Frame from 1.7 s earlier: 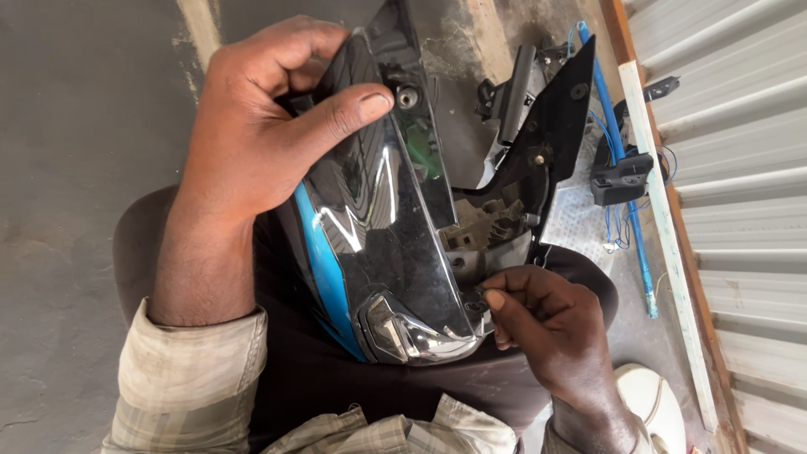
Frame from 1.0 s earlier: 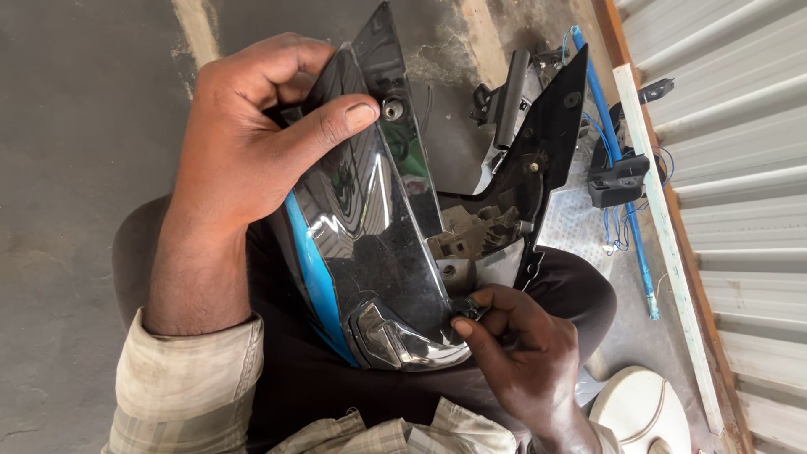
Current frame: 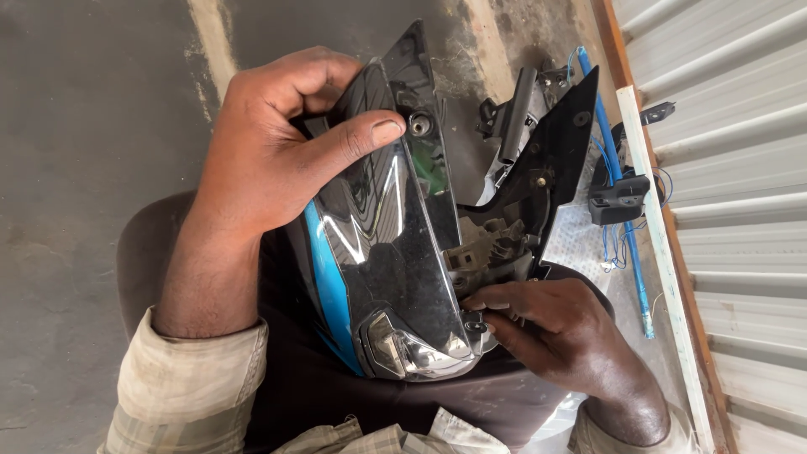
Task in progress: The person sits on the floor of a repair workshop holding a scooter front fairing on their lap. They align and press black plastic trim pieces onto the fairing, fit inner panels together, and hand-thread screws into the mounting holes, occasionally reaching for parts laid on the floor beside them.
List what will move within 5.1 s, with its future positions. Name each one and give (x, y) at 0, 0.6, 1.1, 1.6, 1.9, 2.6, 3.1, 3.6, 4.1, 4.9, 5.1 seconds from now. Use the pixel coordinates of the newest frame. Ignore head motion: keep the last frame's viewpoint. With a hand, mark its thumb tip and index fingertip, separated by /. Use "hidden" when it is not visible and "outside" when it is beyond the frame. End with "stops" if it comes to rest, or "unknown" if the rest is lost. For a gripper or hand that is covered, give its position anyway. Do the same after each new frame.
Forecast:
black scooter front fairing with blue stripe: (416, 265) (415, 261) (415, 263) (414, 259) (413, 262) (416, 265) (414, 263) (414, 271) (416, 271) (442, 282) (442, 280)
left hand: (392, 129)/(376, 119) (386, 129)/(362, 119) (389, 128)/(374, 114) (387, 121)/(372, 103) (386, 123)/(374, 109) (391, 126)/(376, 109) (387, 122)/(371, 108) (391, 129)/(373, 117) (381, 123)/(387, 110) (358, 142)/(385, 100) (359, 140)/(385, 99)
right hand: (485, 324)/(477, 301) (488, 332)/(482, 314) (493, 310)/(497, 302) (486, 306)/(486, 299) (491, 312)/(490, 300) (492, 328)/(503, 322) (474, 336)/(482, 319) (469, 341)/(477, 327) (469, 340)/(479, 318) (555, 308)/(550, 302) (587, 258)/(604, 240)

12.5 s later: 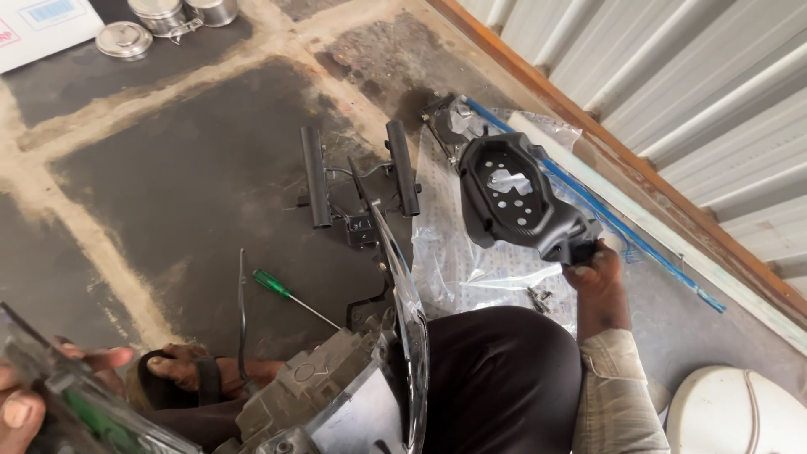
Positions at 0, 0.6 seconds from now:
left hand: outside/(40, 354) (22, 427)/(42, 434)
right hand: (598, 240)/(580, 223) (605, 258)/(586, 241)

